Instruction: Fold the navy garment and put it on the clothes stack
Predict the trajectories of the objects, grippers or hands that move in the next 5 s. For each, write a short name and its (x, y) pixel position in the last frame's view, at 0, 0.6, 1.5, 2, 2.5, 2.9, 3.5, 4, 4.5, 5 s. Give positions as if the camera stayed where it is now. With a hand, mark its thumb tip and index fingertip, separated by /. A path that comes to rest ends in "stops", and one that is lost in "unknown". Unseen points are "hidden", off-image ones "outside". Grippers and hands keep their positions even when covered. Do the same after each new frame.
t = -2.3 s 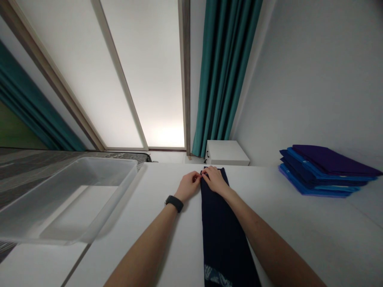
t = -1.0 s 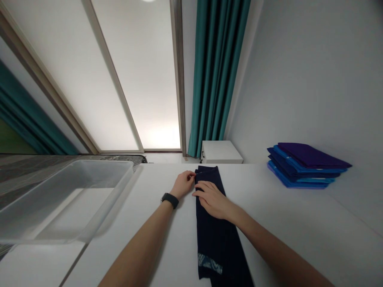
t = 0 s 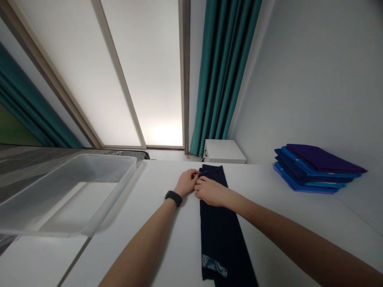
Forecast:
left hand: (198, 175)/(201, 175) (204, 178)/(204, 174) (203, 178)/(204, 174) (203, 178)/(204, 175) (207, 183)/(210, 183) (207, 183)/(210, 182) (207, 181)/(210, 182) (207, 182)/(211, 179) (202, 175)/(206, 173) (209, 186)/(214, 177)
right hand: (199, 196)/(201, 199) (203, 218)/(197, 213) (205, 236)/(202, 242) (201, 249)/(203, 254) (204, 262)/(210, 252) (210, 260)/(209, 232) (212, 269)/(200, 239) (215, 249)/(207, 221) (206, 255)/(203, 224) (206, 252)/(203, 221)

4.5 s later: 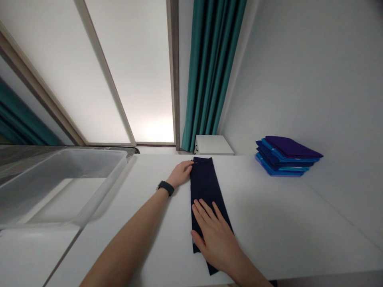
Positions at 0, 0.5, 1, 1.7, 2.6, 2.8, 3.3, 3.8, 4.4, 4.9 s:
left hand: (191, 166)/(195, 164) (198, 175)/(203, 167) (194, 172)/(199, 165) (195, 172)/(198, 164) (191, 166)/(193, 160) (192, 163)/(195, 158) (194, 163)/(196, 159) (198, 162)/(201, 158) (195, 159)/(198, 156) (191, 158)/(193, 156)
right hand: (194, 231)/(191, 206) (194, 228)/(191, 204) (192, 223)/(190, 201) (199, 167)/(198, 160) (202, 165)/(203, 158) stops

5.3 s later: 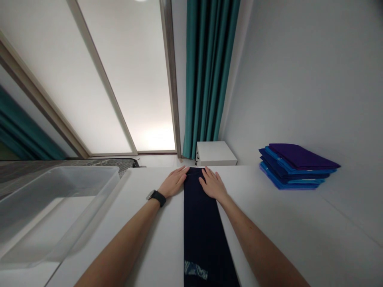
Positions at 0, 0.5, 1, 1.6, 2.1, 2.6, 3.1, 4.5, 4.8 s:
navy garment: (204, 227) (205, 227) (206, 226) (206, 227) (206, 228) (199, 217) (197, 218) (195, 217) (194, 211)
left hand: (186, 175)/(190, 168) (186, 176)/(187, 170) (188, 189)/(192, 178) (191, 207)/(195, 190) (190, 204)/(195, 190) (186, 194)/(189, 182) (187, 226)/(193, 202) outside/(197, 250) (195, 252)/(196, 240)

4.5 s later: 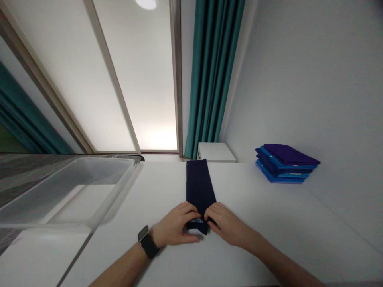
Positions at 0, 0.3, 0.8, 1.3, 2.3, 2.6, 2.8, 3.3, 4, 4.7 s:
left hand: (201, 244)/(203, 221) (200, 223)/(201, 214) (197, 223)/(203, 220) unknown
right hand: (210, 221)/(206, 223) (210, 214)/(207, 213) (214, 235)/(208, 217) (208, 196)/(206, 197) (205, 188)/(201, 189) (210, 183)/(205, 182) (210, 186)/(208, 178) (206, 191)/(200, 183) (208, 192)/(202, 186) (205, 203)/(199, 192)

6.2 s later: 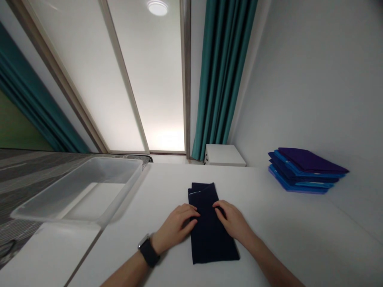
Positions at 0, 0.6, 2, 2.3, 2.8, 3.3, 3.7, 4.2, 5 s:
navy garment: (210, 224) (208, 224) (209, 210) stops
left hand: (197, 221)/(202, 218) (195, 219)/(200, 216) (194, 205)/(190, 201) (195, 213)/(199, 197) (205, 226)/(210, 205) (177, 195)/(183, 188) (184, 200)/(190, 195) (184, 198)/(189, 190) (196, 211)/(202, 197)
right hand: (218, 208)/(213, 208) (213, 269)/(201, 227) (217, 196)/(215, 183) (215, 197)/(210, 186) (219, 201)/(212, 191) (215, 196)/(214, 185) (195, 211)/(194, 193) (197, 209)/(195, 192) (203, 230)/(203, 204)

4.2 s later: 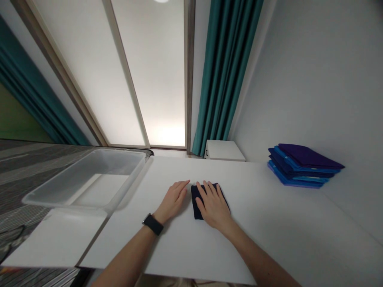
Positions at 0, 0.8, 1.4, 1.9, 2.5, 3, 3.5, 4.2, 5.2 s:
navy garment: (209, 202) (209, 201) (207, 197) (204, 192) (201, 196) stops
left hand: (186, 189)/(191, 182) (198, 200)/(203, 188) (193, 191)/(199, 185) (194, 190)/(190, 175) (190, 187)/(190, 183) (190, 184)/(192, 184) (188, 183)/(192, 183) (188, 185)/(188, 189) (191, 183)/(189, 189)
right hand: (198, 198)/(197, 183) (204, 217)/(204, 194) (207, 209)/(202, 189) (206, 186)/(204, 181) (208, 188)/(205, 176) (198, 198)/(197, 183) (199, 215)/(193, 192) (203, 213)/(192, 193) (203, 200)/(198, 184)

